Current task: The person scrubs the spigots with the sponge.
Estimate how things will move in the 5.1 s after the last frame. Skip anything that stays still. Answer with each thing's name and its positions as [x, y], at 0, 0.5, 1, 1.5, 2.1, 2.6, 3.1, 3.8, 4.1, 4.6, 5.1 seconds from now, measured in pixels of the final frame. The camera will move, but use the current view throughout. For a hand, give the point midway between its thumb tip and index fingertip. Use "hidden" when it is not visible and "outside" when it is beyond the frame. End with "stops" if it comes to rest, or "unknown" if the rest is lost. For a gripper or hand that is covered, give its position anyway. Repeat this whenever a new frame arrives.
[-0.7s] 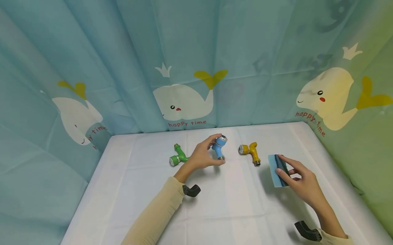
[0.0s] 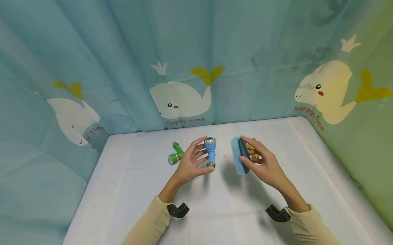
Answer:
blue spigot: [211, 152] [208, 154] [206, 150] [204, 150] [205, 152] [205, 153] [206, 156] [205, 155] [205, 156] [206, 159] [208, 162]
blue sponge with dark scouring pad: [240, 155] [222, 150] [222, 152] [220, 157] [221, 155] [222, 160] [222, 163] [221, 165] [222, 161] [219, 150] [226, 145]
left hand: [210, 153] [205, 152] [203, 150] [201, 149] [202, 151] [204, 153] [206, 155] [205, 155] [203, 155] [203, 156] [208, 163]
right hand: [242, 150] [219, 150] [216, 154] [215, 158] [215, 160] [215, 161] [215, 162] [214, 169] [217, 164] [217, 150] [219, 145]

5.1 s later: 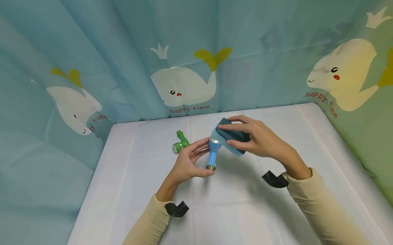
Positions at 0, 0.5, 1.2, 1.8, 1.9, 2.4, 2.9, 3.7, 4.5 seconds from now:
blue spigot: [213, 154] [213, 155] [209, 151] [211, 152] [212, 153] [207, 146] [206, 142] [205, 141] [211, 151]
blue sponge with dark scouring pad: [232, 136] [226, 137] [225, 137] [225, 135] [227, 134] [223, 134] [220, 133] [221, 128] [227, 133]
left hand: [212, 154] [214, 157] [210, 153] [212, 154] [211, 154] [204, 147] [203, 142] [202, 141] [213, 154]
right hand: [224, 136] [220, 135] [220, 134] [220, 133] [222, 132] [221, 130] [214, 134] [214, 134] [221, 132]

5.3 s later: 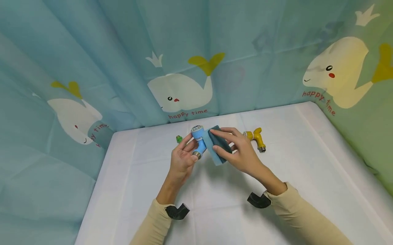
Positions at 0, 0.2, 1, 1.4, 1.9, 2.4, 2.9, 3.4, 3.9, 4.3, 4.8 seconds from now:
blue spigot: [200, 142] [198, 142] [198, 143] [195, 133] [198, 141] [203, 148] [201, 150] [203, 152] [205, 154] [205, 156] [210, 163]
blue sponge with dark scouring pad: [217, 145] [218, 148] [217, 148] [208, 151] [216, 145] [218, 149] [217, 146] [216, 150] [218, 147] [217, 143] [220, 147]
left hand: [196, 143] [194, 142] [191, 144] [192, 140] [190, 136] [197, 141] [202, 147] [201, 148] [203, 150] [204, 153] [209, 160]
right hand: [213, 141] [213, 143] [213, 144] [206, 149] [209, 146] [215, 148] [214, 147] [213, 150] [211, 151] [209, 153] [217, 142]

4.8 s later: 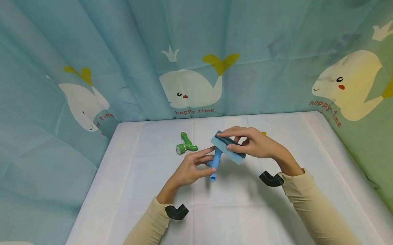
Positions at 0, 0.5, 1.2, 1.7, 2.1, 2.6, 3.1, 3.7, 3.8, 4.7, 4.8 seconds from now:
blue spigot: [216, 162] [218, 166] [216, 165] [213, 164] [213, 161] [214, 162] [214, 160] [207, 148] stops
blue sponge with dark scouring pad: [228, 147] [235, 148] [234, 150] [232, 144] [228, 137] [232, 139] [235, 140] [224, 151] stops
left hand: [215, 159] [218, 164] [216, 162] [213, 161] [212, 157] [213, 159] [213, 159] [205, 145] [204, 144] [208, 151] [207, 152]
right hand: [225, 142] [230, 145] [231, 144] [228, 143] [226, 143] [226, 144] [228, 141] [218, 149] [218, 149] [219, 159] [218, 160]

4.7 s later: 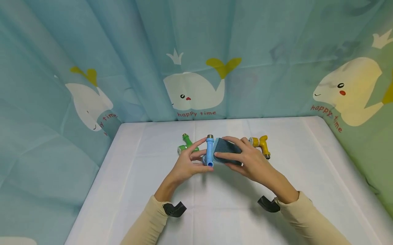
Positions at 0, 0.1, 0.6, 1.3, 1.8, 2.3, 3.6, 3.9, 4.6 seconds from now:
blue spigot: [209, 152] [209, 151] [210, 153] [208, 147] [208, 152] [208, 150] [205, 147] [206, 148] [202, 145]
blue sponge with dark scouring pad: [227, 151] [227, 151] [226, 151] [221, 158] [225, 160] [224, 159] [221, 160] [222, 160] [219, 157]

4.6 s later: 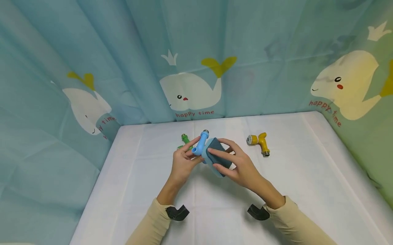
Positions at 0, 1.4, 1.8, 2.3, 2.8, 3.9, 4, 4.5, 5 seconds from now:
blue spigot: [200, 145] [204, 152] [206, 149] [201, 152] [200, 149] [204, 147] [204, 149] [204, 153] [205, 154]
blue sponge with dark scouring pad: [217, 156] [224, 144] [227, 139] [221, 148] [220, 152] [217, 154] [219, 152] [218, 145] [219, 140]
right hand: [214, 158] [218, 151] [220, 147] [219, 151] [216, 154] [211, 153] [213, 150] stops

